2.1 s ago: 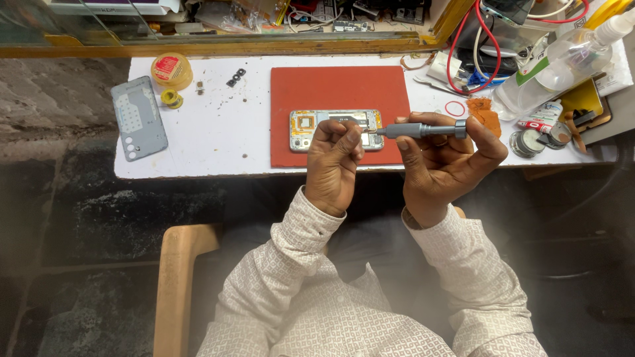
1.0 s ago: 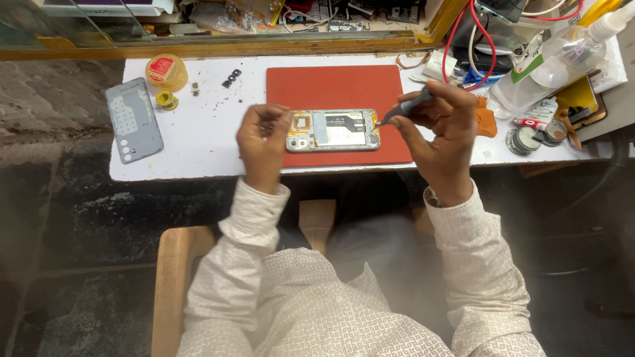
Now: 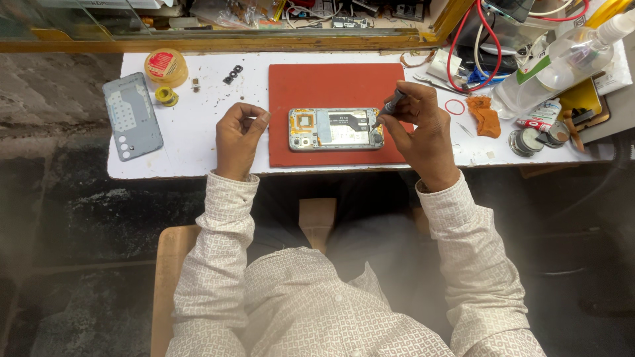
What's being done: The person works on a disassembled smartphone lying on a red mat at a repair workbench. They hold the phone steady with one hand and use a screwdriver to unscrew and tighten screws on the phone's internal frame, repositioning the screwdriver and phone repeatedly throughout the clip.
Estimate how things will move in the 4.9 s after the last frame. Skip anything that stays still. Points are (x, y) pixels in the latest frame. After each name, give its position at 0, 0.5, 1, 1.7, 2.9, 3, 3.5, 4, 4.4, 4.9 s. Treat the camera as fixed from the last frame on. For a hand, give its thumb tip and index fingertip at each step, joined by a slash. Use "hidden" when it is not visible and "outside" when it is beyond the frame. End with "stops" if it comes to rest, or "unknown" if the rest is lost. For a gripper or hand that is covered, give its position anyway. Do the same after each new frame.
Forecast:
left hand: (269, 115)/(265, 117) (270, 114)/(266, 117) (270, 115)/(266, 117) (273, 112)/(271, 115) (278, 117)/(273, 119) (277, 121)/(274, 124) stops

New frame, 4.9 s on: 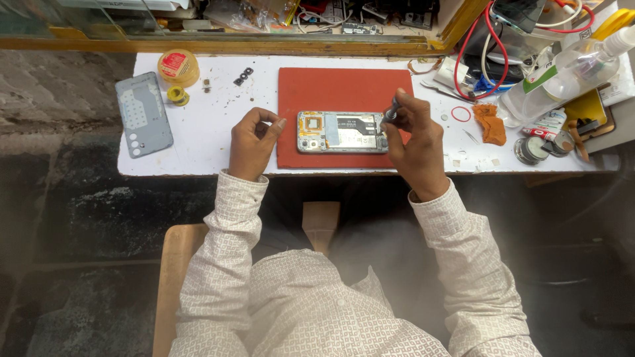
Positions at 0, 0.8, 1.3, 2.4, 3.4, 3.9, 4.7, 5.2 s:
gray precision screwdriver: (391, 111) (458, 97) (453, 102) (446, 107) (433, 123) (433, 122) (429, 124) (436, 113)
left hand: (284, 121)/(278, 125) (167, 115)/(162, 113) (187, 121)/(178, 120) (266, 122)/(253, 122) (366, 137)/(353, 133) (365, 135)/(354, 132) (363, 134)/(350, 131) (348, 133)/(334, 126)
right hand: (385, 123)/(398, 92) (438, 109)/(490, 83) (433, 113)/(484, 88) (427, 116)/(479, 92) (415, 132)/(475, 110) (416, 130)/(475, 111) (413, 132)/(469, 116) (421, 125)/(477, 105)

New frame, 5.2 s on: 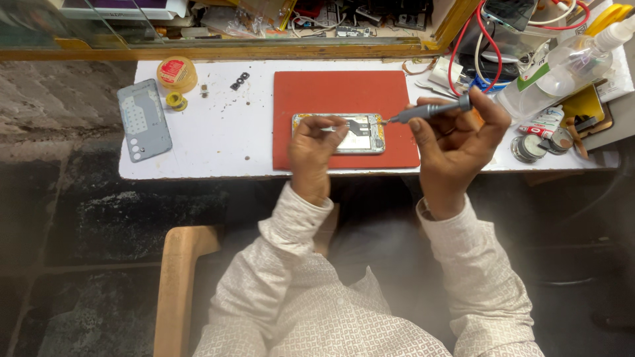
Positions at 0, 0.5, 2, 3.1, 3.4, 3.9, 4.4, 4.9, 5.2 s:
gray precision screwdriver: (429, 110) (409, 100) (393, 105) (394, 105) (392, 106) (391, 108) (411, 99) (430, 94) (430, 95)
left hand: (343, 132)/(329, 125) (280, 118)/(273, 116) (281, 118)/(275, 118) (279, 118)/(275, 119) (279, 118)/(275, 118) (279, 119)/(274, 118) (230, 110)/(223, 108) (186, 108)/(178, 110) (185, 102)/(176, 106)
right hand: (414, 122)/(469, 100) (399, 112)/(425, 79) (389, 119)/(402, 87) (386, 118)/(406, 83) (385, 116)/(399, 86) (384, 117)/(401, 87) (398, 106)/(432, 77) (411, 103)/(457, 73) (412, 104)/(457, 75)

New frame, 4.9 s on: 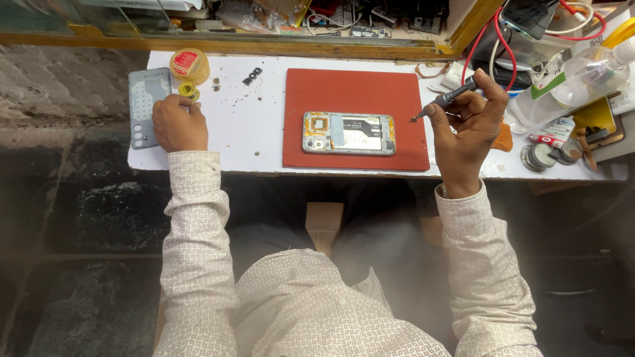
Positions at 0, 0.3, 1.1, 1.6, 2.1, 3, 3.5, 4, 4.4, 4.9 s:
gray precision screwdriver: (446, 99) (447, 101) (440, 115) (443, 121) (441, 123) (439, 125) (444, 117) (418, 107) stops
left hand: (197, 101)/(190, 102) (196, 94)/(188, 98) (338, 137)/(325, 131) (375, 141)/(361, 132) (375, 137)/(358, 135) (374, 132)/(360, 132) (361, 132)/(349, 131) (296, 115)/(287, 117) (299, 116)/(288, 118) (301, 115)/(291, 118)
right hand: (426, 107)/(476, 80) (427, 108)/(476, 82) (424, 124)/(477, 99) (428, 131)/(481, 105) (425, 132)/(482, 111) (422, 133)/(480, 116) (427, 126)/(483, 109) (407, 117)/(439, 90) (404, 116)/(432, 88) (404, 116)/(433, 90)

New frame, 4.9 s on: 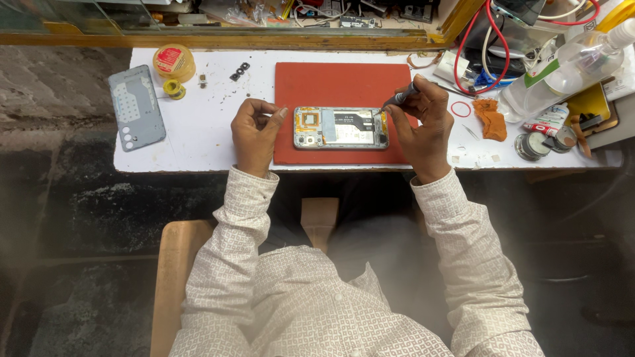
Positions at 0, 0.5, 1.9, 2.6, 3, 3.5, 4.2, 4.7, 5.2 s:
gray precision screwdriver: (401, 97) (390, 98) (386, 92) (385, 96) (385, 96) (419, 83) (451, 79) (446, 87) (435, 95)
left hand: (286, 110)/(275, 113) (288, 113)/(277, 116) (287, 113)/(278, 116) (302, 123)/(292, 126) (302, 123)/(292, 125) (221, 97)/(214, 99) (226, 98)/(219, 103) (245, 100)/(235, 103) (279, 117)/(265, 110)
right hand: (389, 107)/(416, 79) (383, 108)/(404, 75) (381, 105)/(396, 72) (380, 107)/(395, 74) (380, 106)/(394, 74) (404, 95)/(442, 61) (432, 88)/(485, 60) (427, 96)/(485, 67) (416, 106)/(473, 75)

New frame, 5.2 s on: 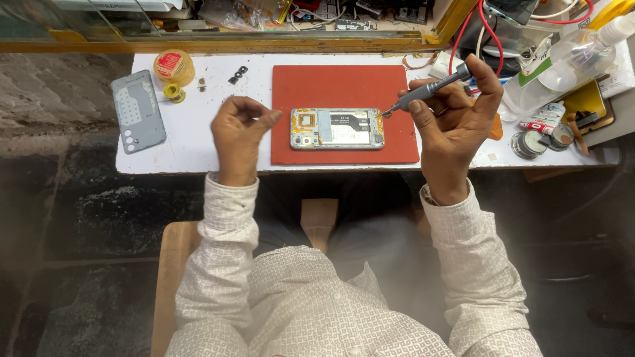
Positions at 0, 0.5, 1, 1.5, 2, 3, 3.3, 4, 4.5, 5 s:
gray precision screwdriver: (429, 90) (403, 106) (402, 106) (401, 107) (409, 101) (399, 87) (393, 88) (391, 88) stops
left hand: (276, 114)/(261, 107) (349, 137)/(334, 125) (354, 134)/(338, 125) (353, 133)/(336, 125) (346, 128)/(334, 119) (282, 116)/(277, 117) stops
right hand: (410, 102)/(467, 69) (391, 118)/(444, 84) (390, 119)/(442, 84) (389, 119)/(439, 85) (393, 113)/(445, 82) (389, 96)/(414, 60) (389, 97)/(406, 61) (385, 98)/(403, 63) stops

